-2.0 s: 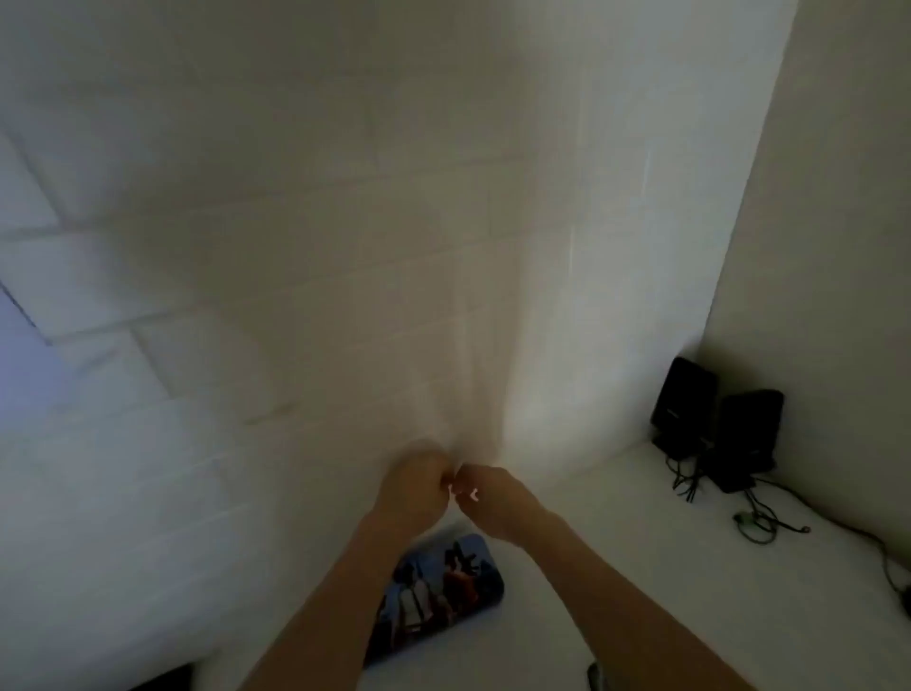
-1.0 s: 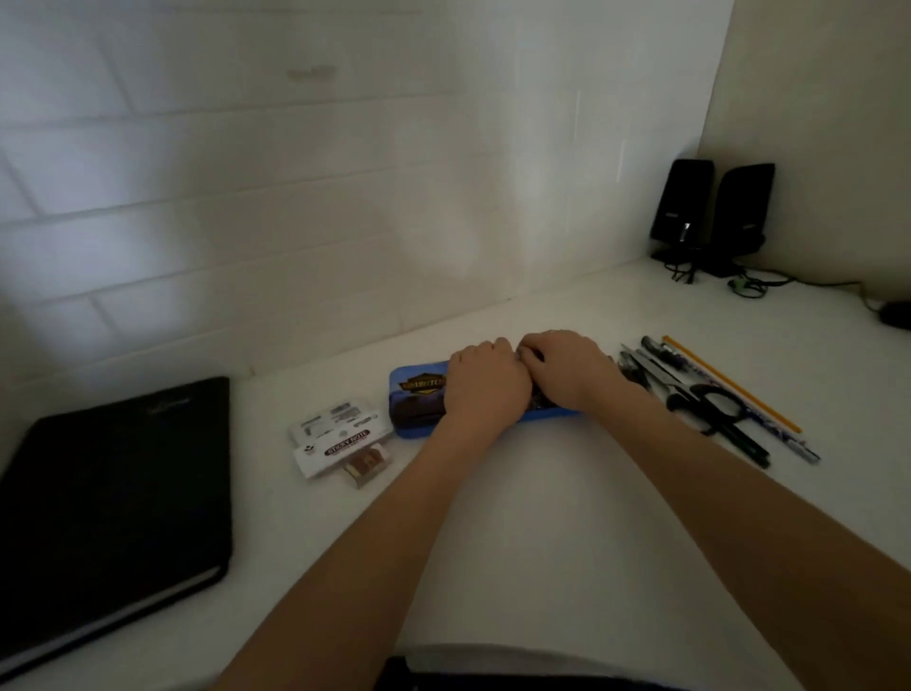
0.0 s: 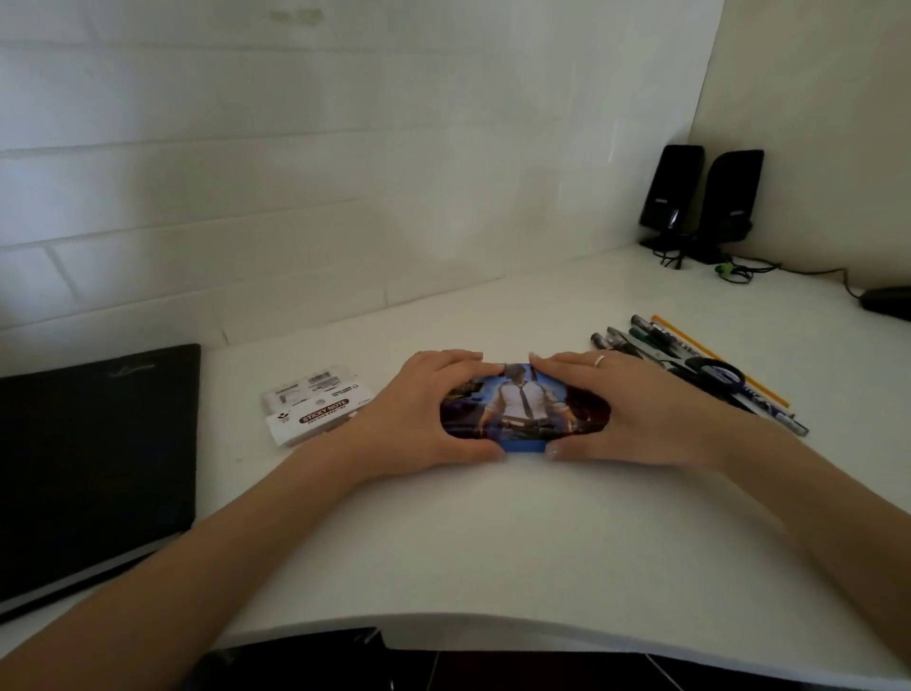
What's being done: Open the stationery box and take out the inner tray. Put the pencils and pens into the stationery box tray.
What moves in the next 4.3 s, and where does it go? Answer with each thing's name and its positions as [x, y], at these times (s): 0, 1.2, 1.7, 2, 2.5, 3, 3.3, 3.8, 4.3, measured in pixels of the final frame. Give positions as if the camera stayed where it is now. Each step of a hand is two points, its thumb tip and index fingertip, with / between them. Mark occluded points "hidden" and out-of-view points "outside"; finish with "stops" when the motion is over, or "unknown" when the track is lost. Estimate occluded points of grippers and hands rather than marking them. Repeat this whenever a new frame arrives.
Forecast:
blue hinged stationery box: [524, 409] [545, 411] [539, 407] [514, 378] [487, 365] [495, 345] [479, 330] [463, 329] [463, 328]
blue inner tray: hidden hidden [531, 404] [531, 404] [488, 398] [498, 372] [501, 379] [519, 435] [535, 434]
left hand: [501, 453]/[501, 364] [514, 463]/[510, 327] [454, 363]/[457, 356] [416, 329]/[392, 320] [413, 338]/[408, 341] [470, 417]/[447, 316] [444, 403]/[430, 323] [419, 365]/[411, 360] [472, 389]/[479, 358]
right hand: [546, 449]/[525, 350] [555, 439]/[516, 360] [564, 367]/[547, 351] [570, 352]/[551, 326] [512, 423]/[495, 416] [523, 392]/[531, 390] [528, 415]/[537, 409] [537, 483]/[560, 463] [660, 311]/[632, 316]

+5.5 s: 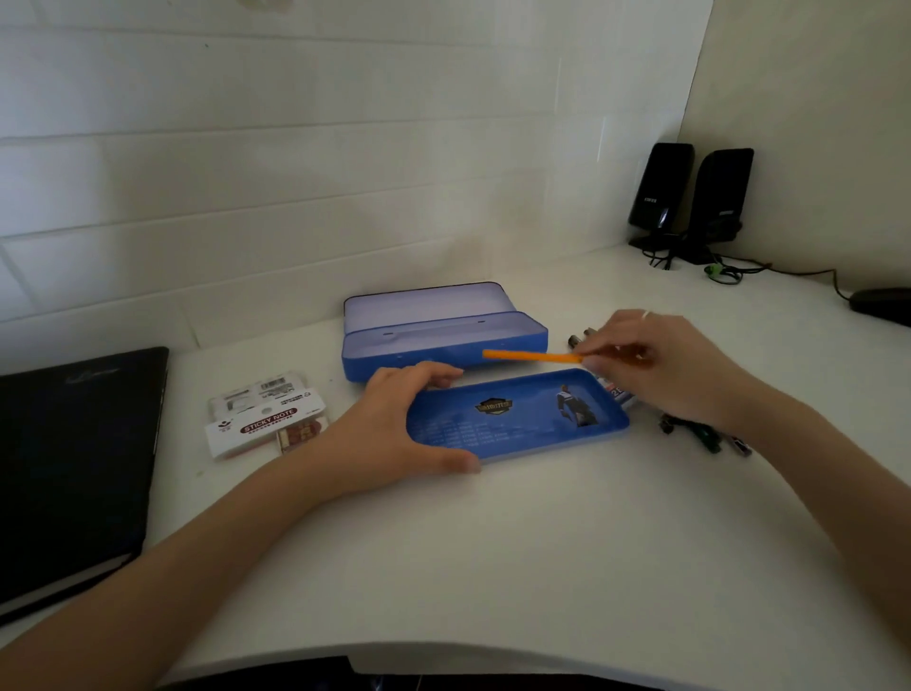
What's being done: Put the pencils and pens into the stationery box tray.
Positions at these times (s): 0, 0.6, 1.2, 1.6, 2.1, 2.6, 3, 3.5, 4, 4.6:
blue inner tray: [510, 417] [522, 465] [503, 452] [502, 447] [505, 450] [508, 454] stops
orange pencil: [569, 358] [502, 422] stops
white pencil: hidden [706, 382] [706, 382] [709, 379] [622, 326] [493, 433] [503, 426] stops
colorful patterned pencil: [687, 390] [687, 390] [687, 390] [687, 390] [687, 390] [687, 390] [687, 390] [687, 390] [698, 389] [601, 346]
left hand: [493, 476]/[476, 370] [460, 437]/[473, 402] [436, 415]/[456, 391] [430, 415]/[452, 392] [429, 416]/[453, 379] [429, 416]/[453, 372] [451, 430]/[464, 397] stops
right hand: [587, 362]/[567, 357] [520, 419]/[508, 397] [677, 317]/[658, 313] [674, 366]/[696, 375] [624, 330]/[616, 324] [513, 432]/[502, 425] [517, 390]/[520, 392] [658, 368]/[670, 367] [664, 375]/[709, 384] [590, 347]/[583, 345]

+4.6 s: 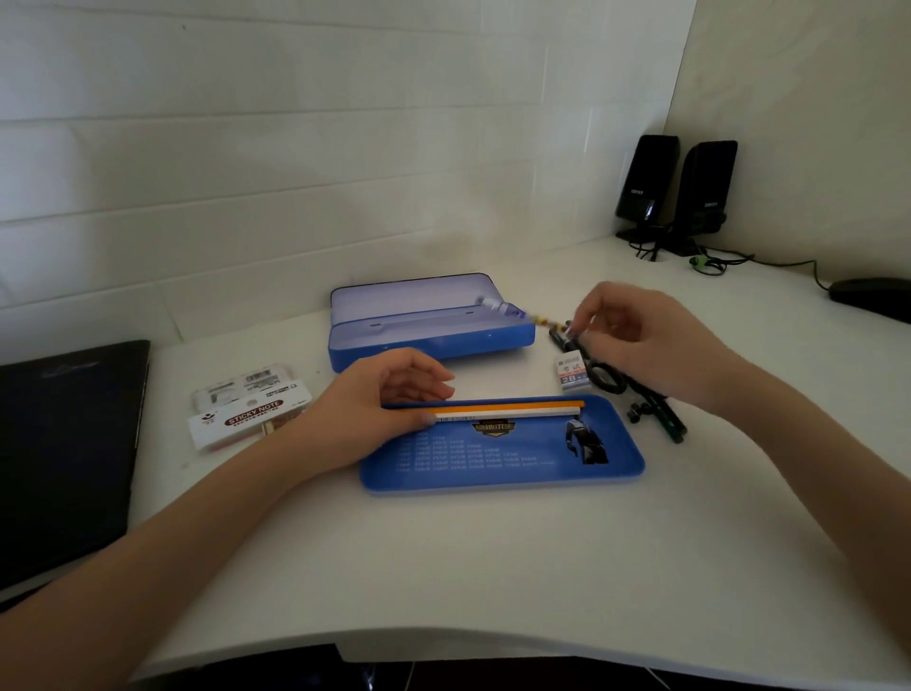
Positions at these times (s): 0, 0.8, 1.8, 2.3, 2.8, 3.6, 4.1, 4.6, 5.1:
colorful patterned pencil: [587, 335] [497, 422] stops
black pencil: hidden hidden [641, 382] [641, 382] [653, 382] [546, 358] [481, 432] [493, 431] [493, 431]
green pencil: [648, 396] [648, 396] [648, 396] [648, 396] [648, 396] [648, 396] [648, 396] [628, 387] [638, 392]
black-handled scissors: [602, 370] [602, 370] [679, 328] hidden hidden [677, 356] stops
left hand: [436, 419]/[452, 380] [443, 424]/[456, 395] [443, 423]/[457, 402] [443, 422]/[458, 401] [442, 422]/[457, 402] [442, 422]/[455, 390] [451, 433]/[459, 396] [442, 431]/[462, 396] [444, 428]/[465, 399]
right hand: [576, 336]/[569, 334] [497, 387]/[499, 390] [636, 345]/[662, 304] [603, 354]/[614, 349] [625, 351]/[645, 356] [542, 357]/[541, 356] [476, 434]/[474, 426] [588, 326]/[589, 317] [613, 369]/[624, 364]

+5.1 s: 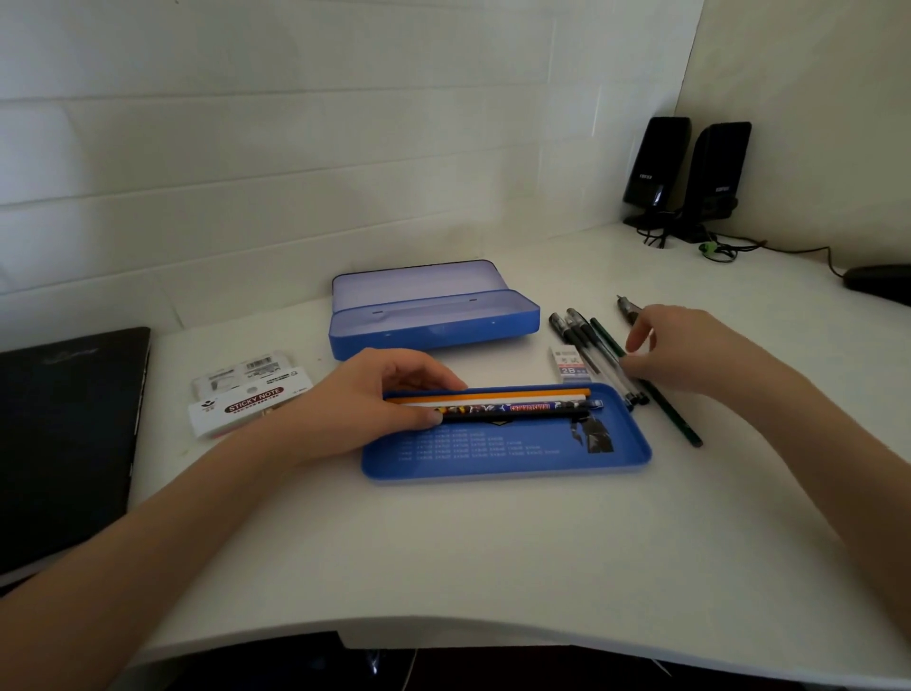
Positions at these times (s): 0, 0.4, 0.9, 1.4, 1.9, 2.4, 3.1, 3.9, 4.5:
green pencil: [645, 380] [651, 375] [521, 371] [484, 421] [477, 425] [496, 423] stops
clear pen with black cap: [629, 311] [629, 311] [629, 311] [629, 311] [629, 311] hidden hidden [635, 336] [638, 352]
left hand: [446, 416]/[467, 387] [445, 417]/[468, 387] [433, 421]/[439, 387] [417, 424]/[427, 389] [434, 443]/[442, 393] [431, 438]/[440, 395] [431, 437]/[445, 393] [435, 431]/[445, 388] [434, 429]/[448, 388]
right hand: [620, 357]/[631, 352] [616, 355]/[646, 362] [552, 374]/[535, 372] [502, 423]/[492, 416] [477, 427]/[481, 421] [529, 357]/[535, 358] [593, 336]/[588, 332] [648, 348]/[650, 338] [581, 344]/[587, 340]

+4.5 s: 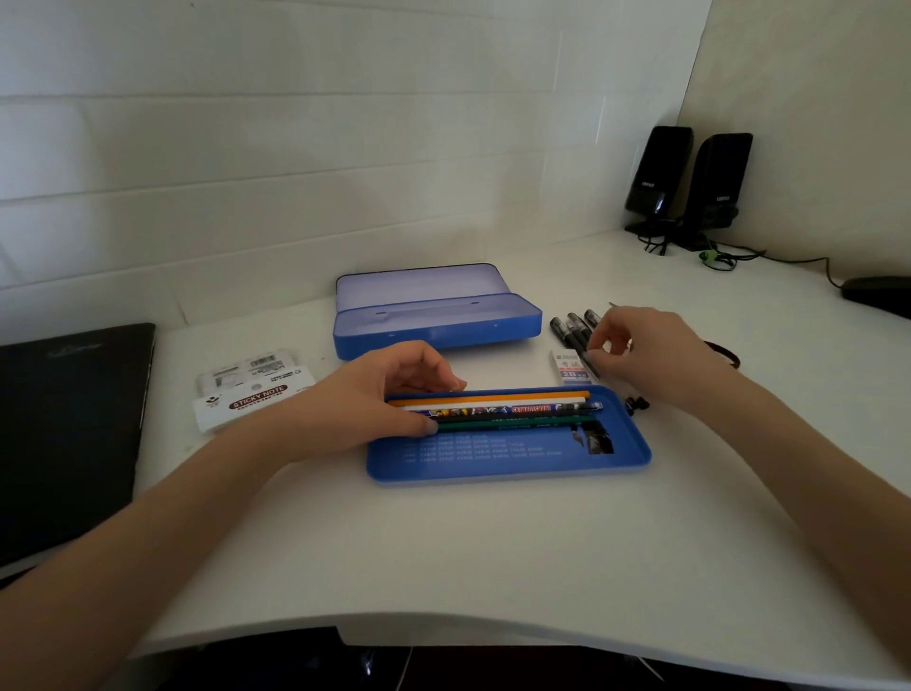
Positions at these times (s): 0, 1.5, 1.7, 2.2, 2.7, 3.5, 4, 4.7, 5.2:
clear pen with black cap: [598, 363] [472, 434] [476, 432] [463, 437] stops
clear pen with black cap: [608, 359] [608, 359] [608, 359] [611, 351] [566, 328] [469, 445] stops
clear pen with black cap: [595, 321] [595, 321] [595, 321] [595, 321] [595, 321] [595, 321] [635, 346] [523, 383] [467, 462]
left hand: [436, 429]/[450, 389] [440, 443]/[458, 386] [434, 444]/[456, 384] [444, 444]/[464, 387] [429, 448]/[463, 390] [429, 450]/[455, 399] [424, 450]/[454, 398] [416, 453]/[444, 404] [425, 460]/[441, 409]
right hand: [582, 348]/[588, 344] [481, 437]/[489, 430] [491, 395]/[500, 394] [608, 343]/[618, 343] [565, 333]/[570, 331] [470, 426]/[495, 422] [617, 340]/[619, 334] [521, 391]/[497, 377] [447, 465]/[453, 453]

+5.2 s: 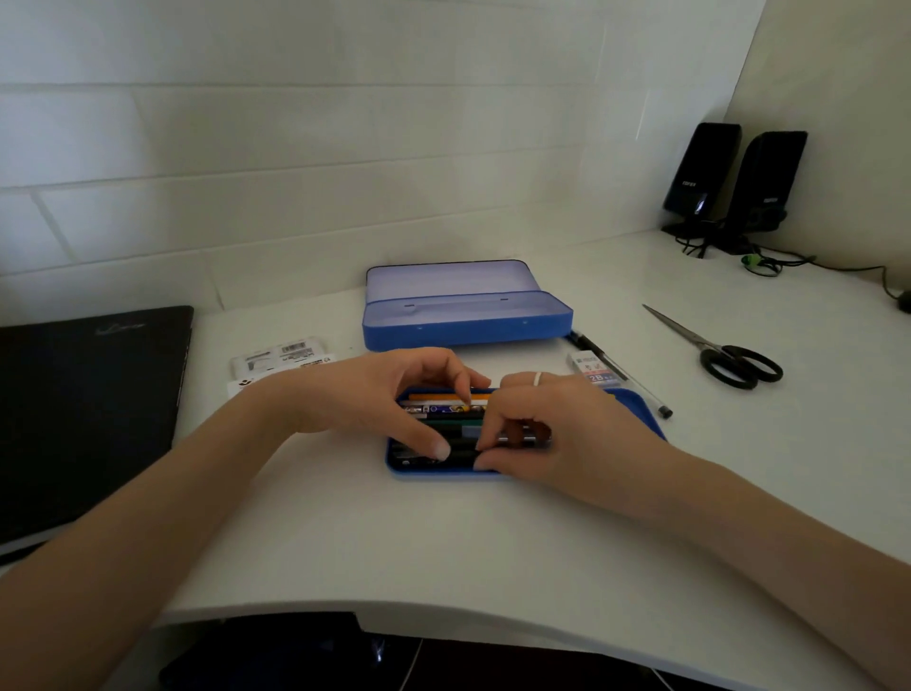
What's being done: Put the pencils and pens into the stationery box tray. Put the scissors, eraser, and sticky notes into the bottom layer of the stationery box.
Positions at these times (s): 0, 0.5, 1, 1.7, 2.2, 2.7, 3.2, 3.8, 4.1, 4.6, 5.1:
blue hinged stationery box: [464, 305] [464, 305] [464, 305] [464, 305] [464, 305] [464, 305] [464, 305] [465, 305] [462, 302] [517, 292] [542, 348]
blue inner tray: [524, 436] [529, 435] [529, 436] [521, 436] [518, 437] [519, 437] [530, 435] [531, 435] [524, 421] [600, 370] [653, 333]
orange pencil: [477, 396] [477, 396] [477, 396] [477, 396] [477, 396] [477, 396] [477, 396] [477, 396] [498, 388] hidden hidden
white pencil: [477, 402] [477, 402] [477, 402] [477, 402] [477, 402] [477, 402] [477, 402] [477, 402] [498, 395] hidden hidden
colorful patterned pencil: [474, 409] [474, 409] [474, 409] [474, 409] [474, 409] [474, 409] [474, 409] [474, 409] [505, 403] hidden hidden
black pencil: [471, 416] [471, 416] [471, 416] [471, 416] [471, 416] [471, 416] [471, 416] [471, 416] [503, 410] hidden hidden
green pencil: [473, 423] [473, 423] [473, 423] [473, 423] [473, 423] [473, 423] [473, 423] [473, 423] [504, 416] hidden hidden
clear pen with black cap: [473, 432] [473, 432] [473, 432] [473, 432] [473, 432] [473, 432] [473, 432] [473, 432] [492, 426] hidden hidden
slim clear pen with black grip: [619, 372] [619, 372] [632, 355] [517, 459] [504, 465] [498, 465] [509, 467] [509, 467] [510, 453] hidden hidden
left hand: [449, 454]/[466, 404] [453, 454]/[471, 409] [454, 466]/[476, 412] [445, 453]/[477, 415] [452, 463]/[481, 413] [457, 456]/[485, 408] [457, 466]/[488, 406] [406, 342]/[413, 306] [404, 334]/[404, 306] [430, 345]/[440, 307] [450, 396]/[464, 364]
right hand: [471, 461]/[478, 449] [603, 345]/[605, 330] [634, 359]/[626, 349] [540, 466]/[511, 452] [514, 469]/[499, 468] [520, 448]/[501, 443] [568, 376]/[554, 364] [558, 416]/[529, 356] [547, 457]/[508, 395] [577, 335]/[571, 305] [669, 297]/[646, 299]

